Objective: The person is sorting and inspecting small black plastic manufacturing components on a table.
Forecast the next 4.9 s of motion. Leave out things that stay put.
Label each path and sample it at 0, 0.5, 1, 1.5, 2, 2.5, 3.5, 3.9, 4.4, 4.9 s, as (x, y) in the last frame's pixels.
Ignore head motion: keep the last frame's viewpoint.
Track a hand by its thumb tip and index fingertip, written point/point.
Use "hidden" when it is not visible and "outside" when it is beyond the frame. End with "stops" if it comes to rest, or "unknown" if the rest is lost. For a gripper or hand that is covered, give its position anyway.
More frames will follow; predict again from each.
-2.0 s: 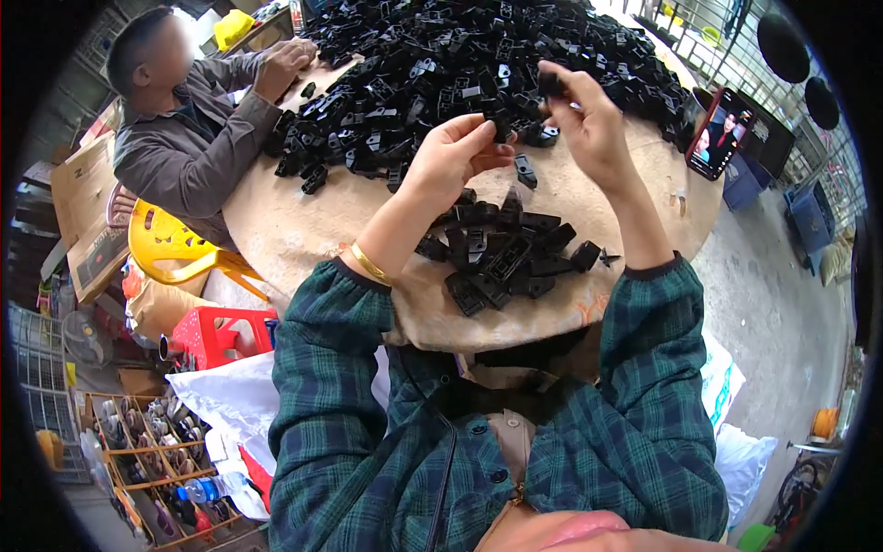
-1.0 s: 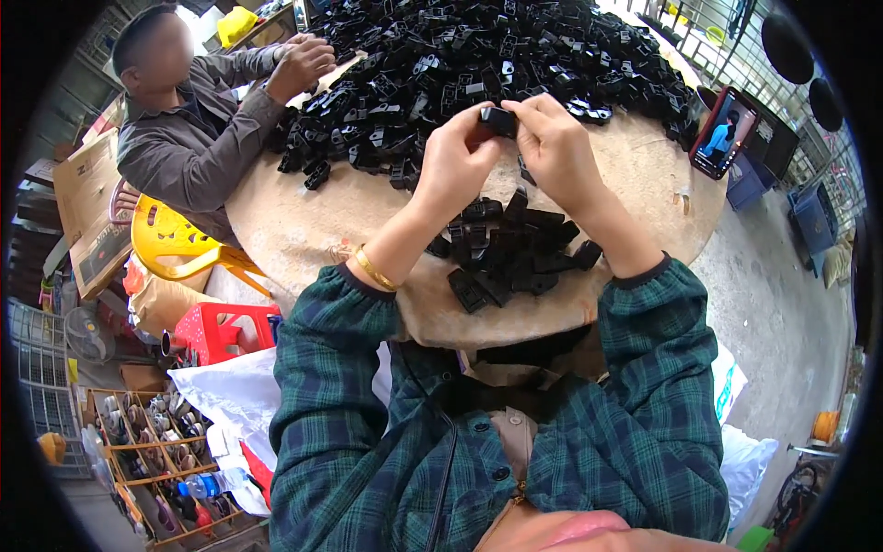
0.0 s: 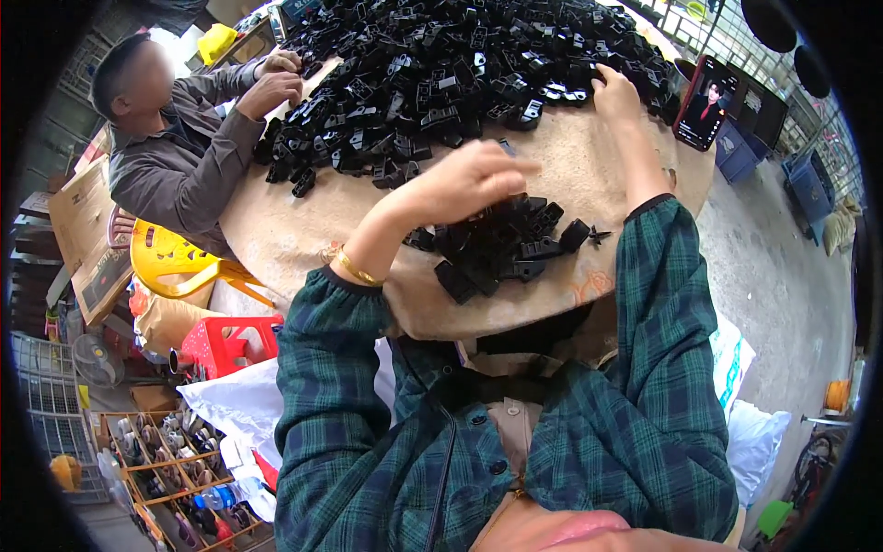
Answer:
small black plastic insert: (506, 148) (480, 111) (452, 103) hidden hidden hidden hidden hidden hidden hidden
black plastic housing: hidden (536, 62) (467, 104) (466, 104) hidden hidden hidden hidden hidden hidden
small black plastic insert: hidden hidden hidden hidden hidden hidden (481, 150) (449, 109) (443, 109) hidden
black plastic housing: hidden hidden hidden hidden hidden hidden (495, 97) (467, 103) (457, 97) (454, 104)
left hand: (517, 187)/(530, 163) (489, 123)/(475, 117) (470, 121)/(461, 103) (464, 107)/(461, 87) (404, 189)/(394, 153) (451, 148)/(432, 131) (466, 160)/(469, 141) (432, 110)/(440, 93) (453, 121)/(449, 98) (453, 118)/(448, 99)
right hand: (594, 77)/(598, 65) (536, 73)/(542, 60) (489, 116)/(474, 84) (473, 123)/(469, 87) (498, 176)/(493, 166) (495, 130)/(490, 113) (503, 89)/(494, 79) (478, 109)/(471, 96) (469, 107)/(460, 97) (469, 118)/(462, 100)

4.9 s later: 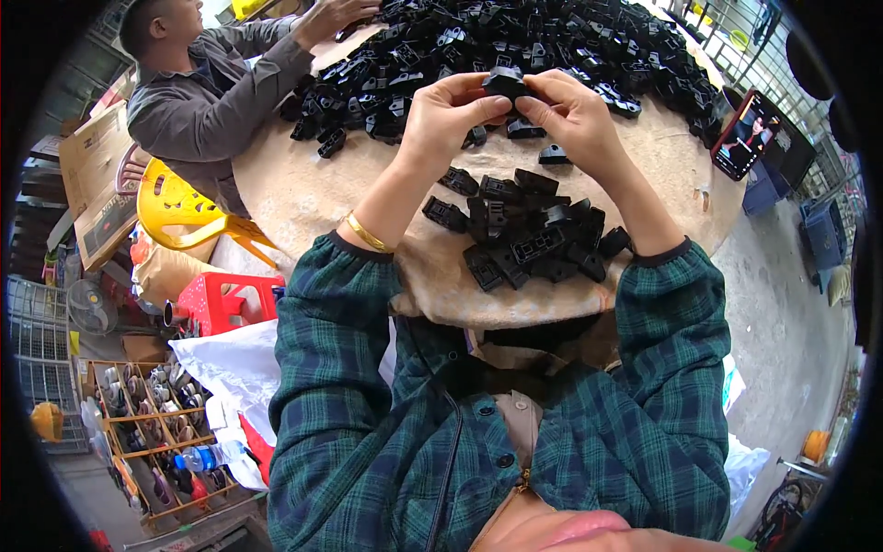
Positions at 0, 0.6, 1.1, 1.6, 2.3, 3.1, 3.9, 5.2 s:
small black plastic insert: (555, 155) (553, 153) (552, 152) (533, 127) (534, 96) hidden hidden hidden
black plastic housing: hidden hidden hidden (515, 119) (515, 94) (522, 99) (513, 83) (507, 87)
left hand: (505, 100)/(501, 79) (511, 93)/(507, 68) (538, 167)/(536, 153) (513, 124)/(517, 99) (495, 76)/(527, 85) (528, 108)/(524, 97) (518, 104)/(516, 93) (519, 94)/(518, 80)
right hand: (522, 103)/(516, 83) (522, 110)/(521, 76) (562, 161)/(554, 138) (548, 134)/(543, 119) (543, 107)/(541, 99) (538, 107)/(534, 81) (534, 94)/(526, 77) (535, 108)/(529, 84)

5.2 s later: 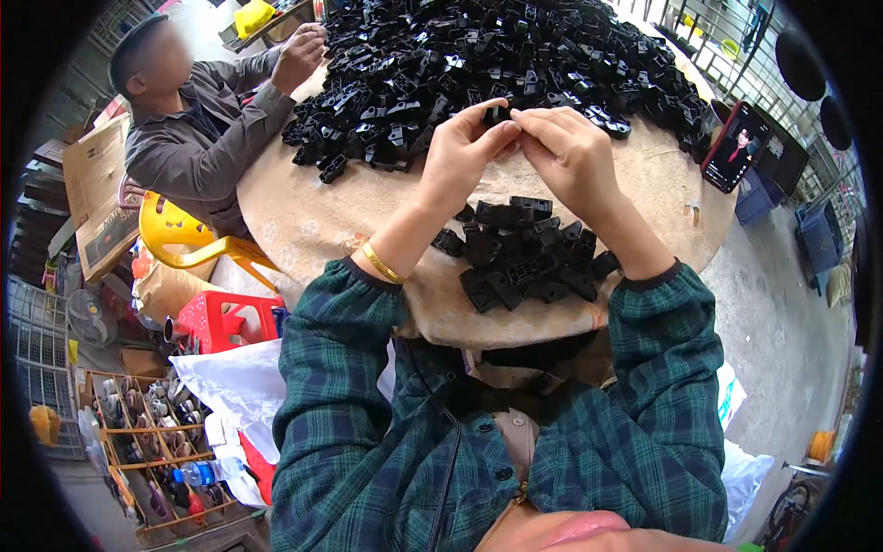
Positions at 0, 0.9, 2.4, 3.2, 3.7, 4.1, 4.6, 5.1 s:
black plastic housing: hidden hidden (512, 142) (515, 121) (510, 114) (507, 116) (510, 129) hidden
left hand: (510, 123)/(509, 108) (509, 119)/(506, 99) (483, 149)/(482, 137) (501, 130)/(505, 112) (497, 125)/(496, 105) (496, 123)/(495, 104) (488, 120)/(497, 101) (534, 218)/(553, 179)
right hand: (525, 136)/(518, 113) (512, 137)/(522, 85) (528, 152)/(520, 121) (525, 121)/(530, 89) (527, 130)/(528, 86) (524, 134)/(519, 96) (515, 140)/(503, 105) (543, 121)/(540, 91)

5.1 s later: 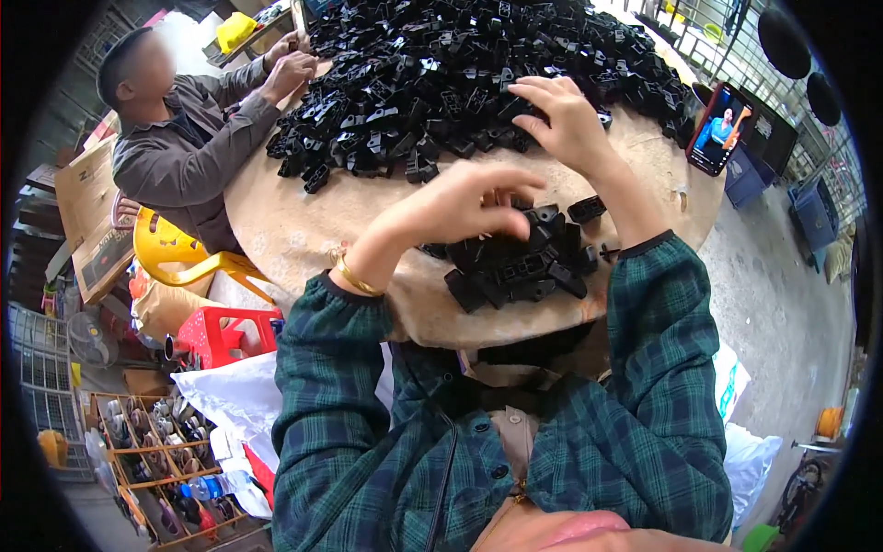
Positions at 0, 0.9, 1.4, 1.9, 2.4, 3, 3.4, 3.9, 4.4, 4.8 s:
black plastic housing: hidden (502, 110) (469, 135) (481, 112) (482, 112) hidden hidden hidden hidden hidden
small black plastic insert: hidden hidden hidden hidden hidden hidden (495, 152) (477, 112) (492, 129) hidden
black plastic housing: hidden hidden hidden hidden hidden hidden (555, 103) (508, 113) (504, 124) (490, 133)
left hand: (517, 214)/(534, 173) (456, 157)/(470, 139) (455, 112)/(465, 102) (474, 133)/(472, 107) (476, 124)/(475, 100) (501, 158)/(498, 115) (488, 153)/(489, 139) (474, 122)/(477, 112) (493, 141)/(492, 115) (505, 146)/(496, 112)
right hand: (523, 116)/(517, 86) (516, 128)/(514, 109) (490, 139)/(475, 114) (498, 127)/(489, 103) (499, 130)/(495, 108) (560, 89)/(557, 71) (553, 118)/(556, 100) (514, 126)/(511, 110) (508, 135)/(508, 99) (497, 131)/(497, 109)

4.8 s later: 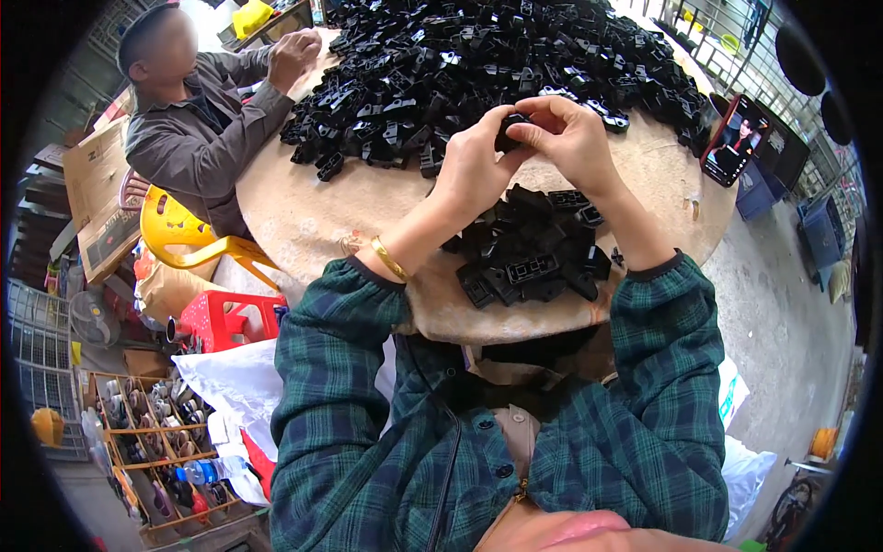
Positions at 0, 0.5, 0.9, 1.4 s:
small black plastic insert: hidden hidden (439, 152) (506, 135)
black plastic housing: hidden (557, 140) (554, 136) (523, 128)
left hand: (524, 145)/(516, 110) (544, 217)/(557, 176) (430, 162)/(447, 142) (488, 140)/(497, 126)
right hand: (517, 130)/(518, 107) (550, 122)/(549, 111) (553, 146)/(555, 127) (518, 137)/(515, 117)

